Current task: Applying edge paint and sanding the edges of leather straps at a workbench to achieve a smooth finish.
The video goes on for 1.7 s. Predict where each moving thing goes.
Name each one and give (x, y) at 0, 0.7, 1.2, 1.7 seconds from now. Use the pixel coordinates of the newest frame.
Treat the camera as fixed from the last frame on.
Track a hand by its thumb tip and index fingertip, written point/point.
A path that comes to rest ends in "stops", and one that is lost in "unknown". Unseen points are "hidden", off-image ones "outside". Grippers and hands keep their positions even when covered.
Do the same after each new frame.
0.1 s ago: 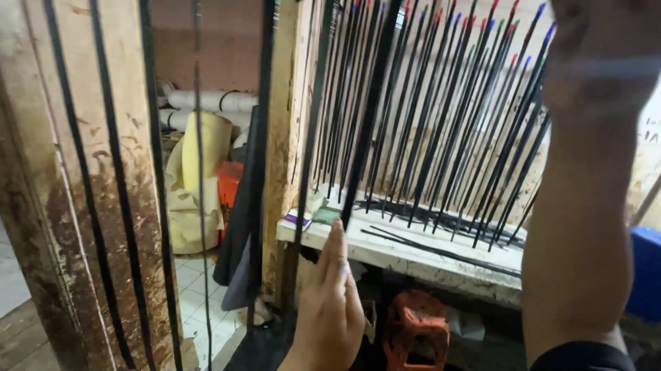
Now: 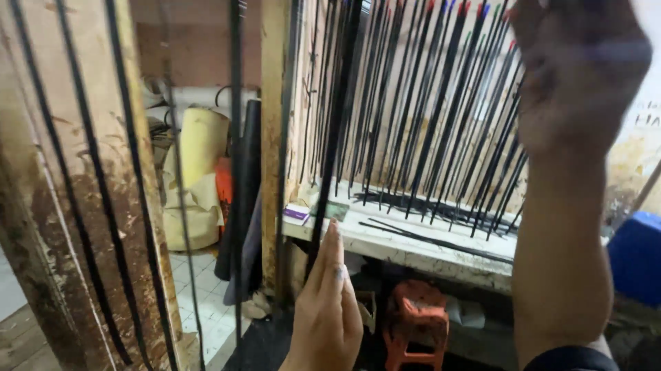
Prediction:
small thin dark scrap: hidden outside outside (633, 331)
left hand: (349, 277)/(338, 228) outside/(584, 355) outside/(629, 359) (591, 299)/(592, 307)

